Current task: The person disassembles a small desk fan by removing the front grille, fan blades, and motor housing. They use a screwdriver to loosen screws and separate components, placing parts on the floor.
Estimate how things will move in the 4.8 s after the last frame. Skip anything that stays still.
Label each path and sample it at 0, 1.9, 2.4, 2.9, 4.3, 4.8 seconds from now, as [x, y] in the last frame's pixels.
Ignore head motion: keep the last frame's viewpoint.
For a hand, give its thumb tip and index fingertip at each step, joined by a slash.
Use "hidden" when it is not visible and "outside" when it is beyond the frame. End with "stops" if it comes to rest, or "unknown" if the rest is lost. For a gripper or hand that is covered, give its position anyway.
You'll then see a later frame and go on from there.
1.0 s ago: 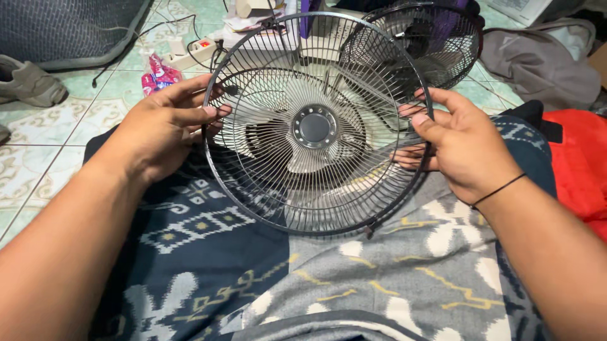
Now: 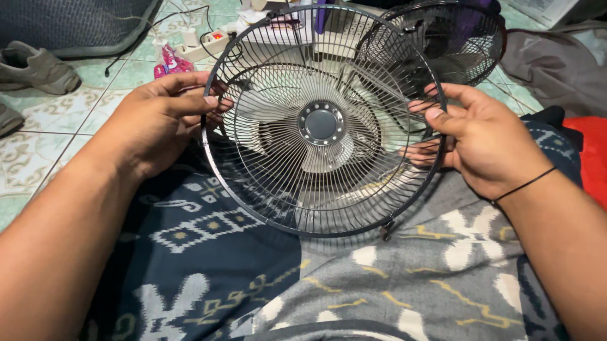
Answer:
round wire front grille: [322, 122] [155, 69] [171, 93] [181, 101] stops
white three-blade fan propeller: [327, 118] [327, 118] [327, 118] [327, 118] [304, 105] [295, 101]
black fan body with motor, rear grille and stand: [318, 152] [318, 152] [318, 152] [318, 152] [300, 116] [292, 114]
right hand: [433, 113]/[424, 95] [213, 45]/[212, 49] [228, 73]/[225, 79] [215, 50]/[221, 48] [373, 148]/[372, 128] [406, 116]/[398, 126]

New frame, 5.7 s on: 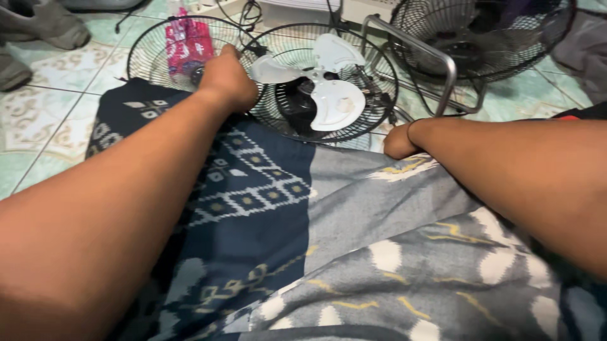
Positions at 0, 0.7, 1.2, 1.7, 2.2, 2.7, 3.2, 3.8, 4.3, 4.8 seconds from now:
white three-blade fan propeller: [316, 74] [321, 77] [324, 81] [326, 84] [349, 100] [347, 104] [346, 98] [344, 108] [342, 107] [348, 107]
black fan body with motor, rear grille and stand: [311, 90] [316, 91] [318, 95] [326, 102] [346, 119] [342, 122] [340, 118] [338, 127] [339, 126] [343, 126]
black-handled screwdriver: hidden [396, 132] [441, 127] [451, 131] [455, 146] [445, 180] [446, 173] [458, 178] [438, 176] [421, 184]
left hand: [245, 82]/[230, 56] [274, 89]/[275, 65] [315, 160]/[312, 149] [320, 126]/[311, 123] [356, 160]/[346, 157] [328, 185]/[332, 170] [311, 171]/[295, 158] [337, 198]/[312, 189] [317, 146]/[322, 89] [319, 145]/[321, 110]
right hand: [393, 161]/[400, 153] [402, 126]/[414, 120] [492, 81]/[497, 80] [488, 76]/[478, 79] [482, 82]/[464, 77] [411, 135]/[425, 137] [414, 136]/[422, 133] [412, 145]/[419, 144] [426, 128]/[417, 127] [413, 146]/[410, 127]

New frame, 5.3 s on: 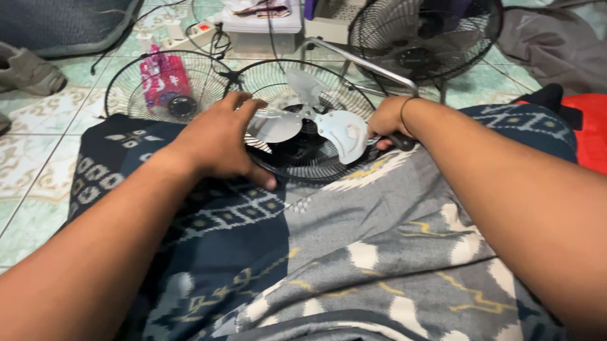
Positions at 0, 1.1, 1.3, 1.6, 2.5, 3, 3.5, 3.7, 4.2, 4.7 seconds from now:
black fan body with motor, rear grille and stand: [303, 131] [319, 133] [321, 133] [323, 131] [319, 133] stops
black-handled screwdriver: [399, 140] [458, 83] [451, 106] [444, 120] [447, 120] [452, 82] [351, 97] [339, 108] [336, 118] [326, 111]
left hand: [271, 184]/[263, 97] [286, 168]/[241, 123] [287, 177]/[253, 137] [278, 132]/[269, 119] [290, 114]/[290, 119] [278, 124]/[291, 104] [275, 122]/[294, 107] [277, 126]/[298, 107] stops
right hand: [373, 131]/[374, 135] [404, 52]/[406, 71] [403, 59]/[401, 76] [409, 57]/[403, 74] [417, 69]/[422, 81] [440, 57]/[429, 46] [365, 105]/[353, 78] [354, 115]/[348, 95] [345, 128]/[338, 109] [340, 113]/[350, 112]

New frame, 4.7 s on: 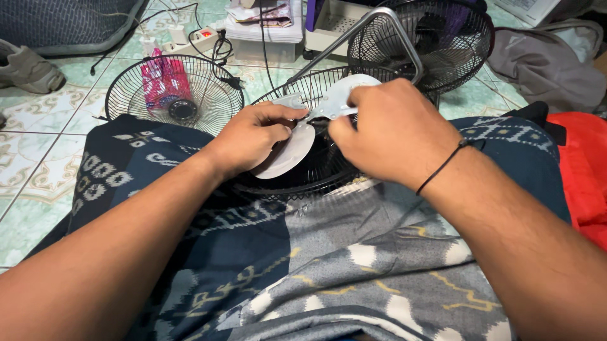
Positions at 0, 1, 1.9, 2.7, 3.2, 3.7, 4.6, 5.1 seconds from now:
black fan body with motor, rear grille and stand: [321, 139] [322, 144] [323, 140] [323, 142] [326, 144] [326, 143] [327, 143] [333, 146]
black-handled screwdriver: [332, 120] [350, 123] [350, 123] [350, 124] [349, 125] [350, 124] [349, 131] [424, 80]
right hand: [346, 123]/[355, 123] [372, 130]/[358, 98] [364, 131]/[358, 102] [358, 136]/[347, 116] [367, 136]/[360, 121] [367, 136]/[361, 121] [365, 142]/[359, 117] [405, 89]/[409, 98]

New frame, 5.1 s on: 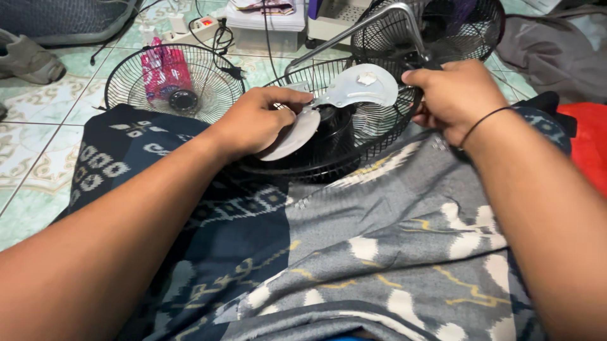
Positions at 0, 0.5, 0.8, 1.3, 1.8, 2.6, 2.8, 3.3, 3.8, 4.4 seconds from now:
white three-blade fan propeller: [315, 102] [314, 100] [319, 102] [324, 102] [322, 101] [322, 87] [294, 81] [276, 76] [312, 84] [311, 100]
black fan body with motor, rear grille and stand: [327, 126] [323, 117] [320, 117] [307, 120] stops
black-handled screwdriver: [424, 63] [401, 81] [392, 79] [386, 75] [383, 77] [394, 69] [387, 91] [345, 126] stops
left hand: [286, 118]/[307, 102] [300, 105]/[304, 96] [307, 112]/[308, 102] [316, 100]/[302, 105] [318, 98]/[309, 104] [311, 84]/[303, 90] [288, 79]/[274, 92] [271, 76]/[270, 93] [305, 85]/[314, 93] [243, 93]/[247, 83]
right hand: [405, 73]/[408, 82] [399, 97]/[407, 99] [390, 105]/[387, 110] [376, 91]/[377, 93] [358, 111]/[381, 95] [370, 83]/[379, 88] [380, 78]/[377, 92] [356, 110]/[364, 103] [343, 115]/[333, 103] [359, 112]/[346, 103]

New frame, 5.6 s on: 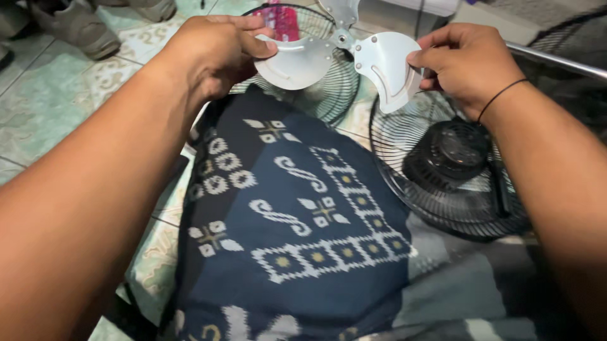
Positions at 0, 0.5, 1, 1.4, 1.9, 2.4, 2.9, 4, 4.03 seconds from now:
white three-blade fan propeller: [342, 39] [294, 49] [284, 67] [282, 78] [279, 82] [287, 85] stops
black fan body with motor, rear grille and stand: [453, 152] [453, 152] [453, 152] [453, 152] [453, 152] [453, 152] [453, 152] [441, 148] [441, 148]
black-handled screwdriver: [498, 183] [498, 183] [498, 183] [498, 183] [498, 183] [498, 183] [498, 183] [520, 141] [520, 141]
left hand: [268, 46]/[265, 22] [240, 58]/[232, 44] [237, 77]/[228, 62] [233, 87]/[229, 74] [235, 87]/[231, 74] [290, 38]/[280, 19] [437, 133]/[431, 110] [394, 174]/[376, 121] [389, 170]/[367, 116]
right hand: [412, 57]/[416, 50] [349, 61]/[353, 64] [333, 78]/[341, 83] [326, 89]/[341, 97] [326, 76]/[329, 68] [478, 101]/[473, 91] [526, 175]/[555, 152] [529, 142]/[534, 152] [539, 135]/[541, 148]

